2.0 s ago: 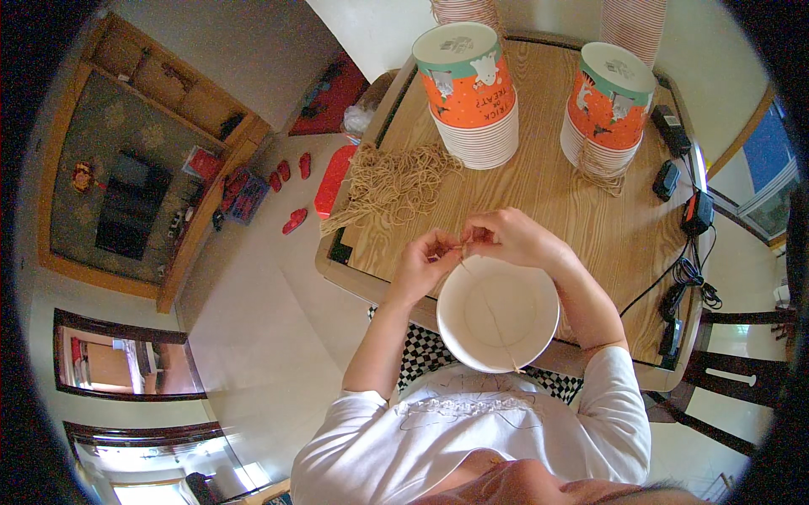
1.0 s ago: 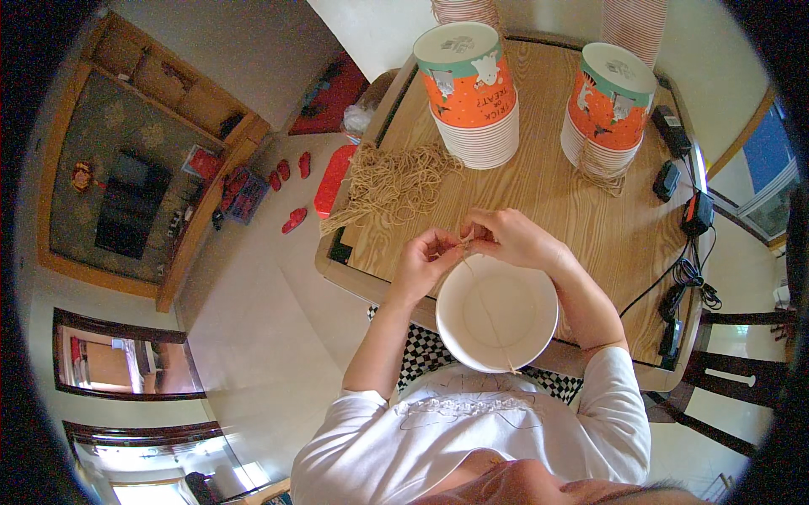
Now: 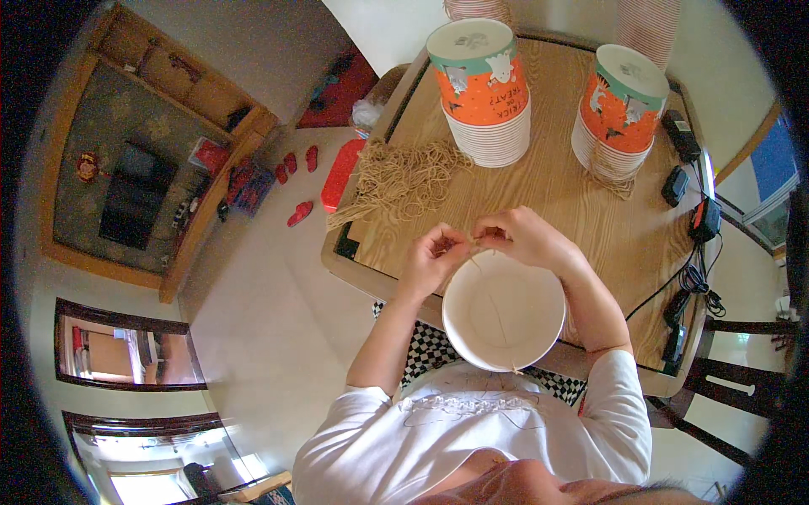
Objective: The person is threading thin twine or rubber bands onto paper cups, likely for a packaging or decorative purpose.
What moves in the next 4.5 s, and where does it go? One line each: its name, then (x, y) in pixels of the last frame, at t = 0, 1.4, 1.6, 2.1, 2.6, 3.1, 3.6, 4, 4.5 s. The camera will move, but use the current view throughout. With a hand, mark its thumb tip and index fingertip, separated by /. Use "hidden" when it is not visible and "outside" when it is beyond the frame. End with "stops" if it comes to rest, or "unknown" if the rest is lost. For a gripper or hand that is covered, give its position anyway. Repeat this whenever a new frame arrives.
left hand: (467, 246)/(463, 244) (458, 241)/(458, 239) (455, 237)/(454, 237) (468, 244)/(466, 236) (457, 240)/(456, 235) (466, 243)/(461, 235) (455, 234)/(455, 237) (464, 238)/(461, 230) (471, 245)/(465, 241)

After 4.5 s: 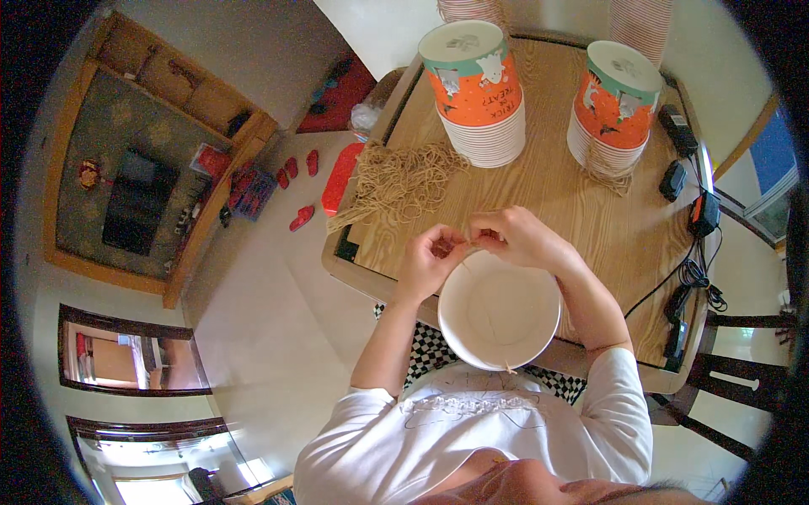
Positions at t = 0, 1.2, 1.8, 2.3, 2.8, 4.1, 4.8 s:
orange Halloween paper cup: (499, 311) (494, 304) (503, 312) (507, 346) (501, 372) (485, 370) (489, 369)
piece of tan twine: (484, 304) (486, 297) (467, 254) (488, 288) (482, 322) (480, 314) (474, 351)
left hand: (467, 245)/(462, 240) (464, 239)/(461, 236) (452, 262)/(450, 265) (481, 281)/(476, 283) (477, 304)/(474, 304) (473, 293)/(475, 292) (463, 284)/(460, 283)
right hand: (479, 241)/(479, 239) (477, 234)/(475, 227) (488, 245)/(491, 247) (492, 280)/(494, 281) (493, 307)/(492, 306) (488, 306)/(488, 306) (484, 305)/(489, 311)

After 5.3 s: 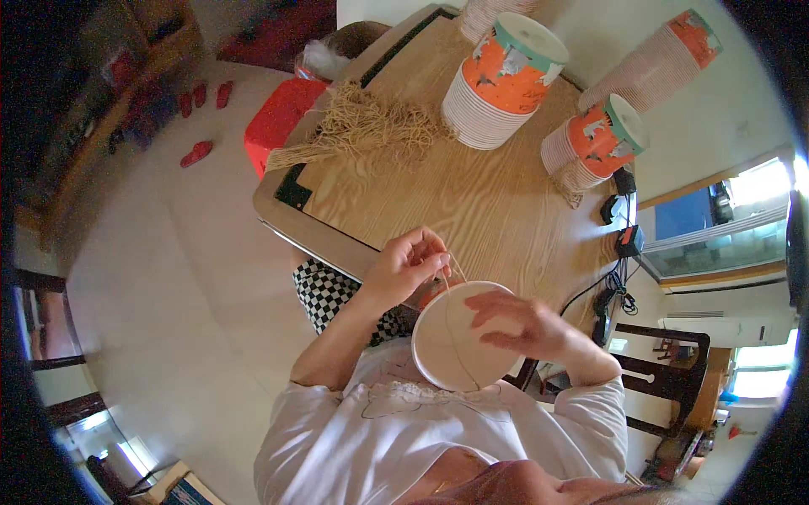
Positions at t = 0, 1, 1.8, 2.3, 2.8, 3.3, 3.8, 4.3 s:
orange Halloween paper cup: (466, 336) (508, 288) (515, 265) (535, 266) (663, 120) (626, 125) (614, 133) (611, 136)
piece of tan twine: (449, 316) (507, 307) (527, 259) (558, 275) hidden hidden hidden hidden
left hand: (446, 259)/(442, 257) (462, 272)/(475, 237) (464, 300)/(506, 283) (480, 290)/(514, 281) (439, 216)/(435, 204) (435, 212)/(432, 208) stops
right hand: (488, 340)/(476, 323) (498, 285)/(484, 255) (542, 239)/(537, 243) (589, 261)/(571, 221) (693, 146)/(702, 133) (657, 143)/(665, 128) (645, 151)/(649, 137) (642, 156)/(646, 141)

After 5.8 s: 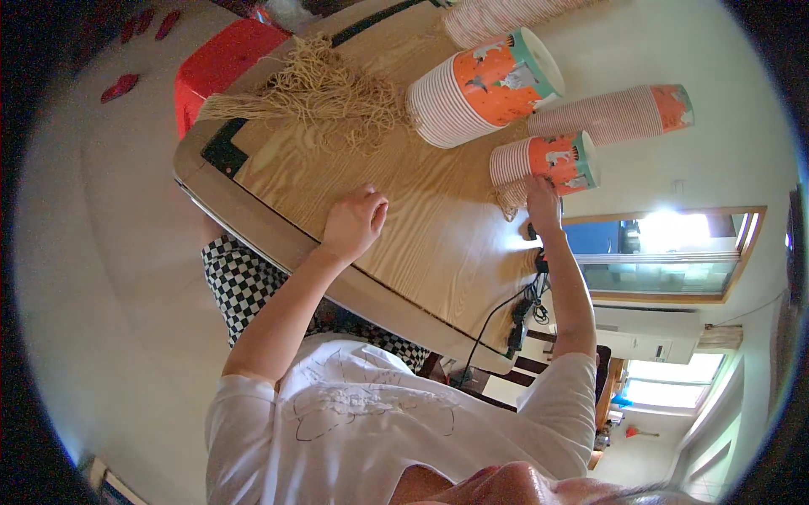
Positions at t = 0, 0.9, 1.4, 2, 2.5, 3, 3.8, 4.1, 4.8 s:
left hand: (383, 208)/(380, 207) (507, 180)/(500, 159) (512, 192)/(508, 176) (501, 179)/(497, 169) (496, 169)/(490, 166) (499, 170)/(493, 175) (505, 165)/(500, 173) (505, 168)/(499, 174) (507, 166)/(498, 167)
right hand: (531, 192)/(530, 183) (561, 161)/(572, 151) (566, 169)/(577, 158) (574, 174)/(581, 164) (522, 200)/(527, 195) stops

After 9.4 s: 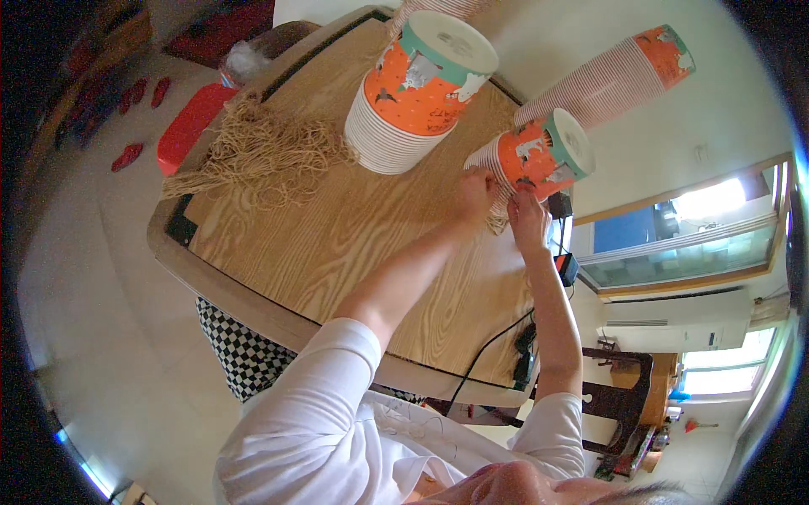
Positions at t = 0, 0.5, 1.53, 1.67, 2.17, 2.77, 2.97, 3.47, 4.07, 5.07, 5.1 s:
left hand: (495, 183)/(490, 179) (496, 190)/(490, 185) (497, 193)/(490, 188) (500, 194)/(493, 189) (490, 179)/(488, 179) (452, 244)/(448, 242) (450, 218)/(448, 218) (488, 184)/(496, 173) (493, 183)/(502, 170) (503, 182)/(494, 176) (500, 180)/(491, 174)
right hand: (514, 202)/(518, 193) (513, 201)/(517, 194) (513, 205)/(517, 194) (513, 205)/(517, 195) (511, 203)/(515, 200) (520, 202)/(523, 198) (558, 172)/(571, 158) (574, 167)/(575, 162) (575, 165)/(576, 160) (572, 162)/(572, 157) (569, 160)/(570, 156)

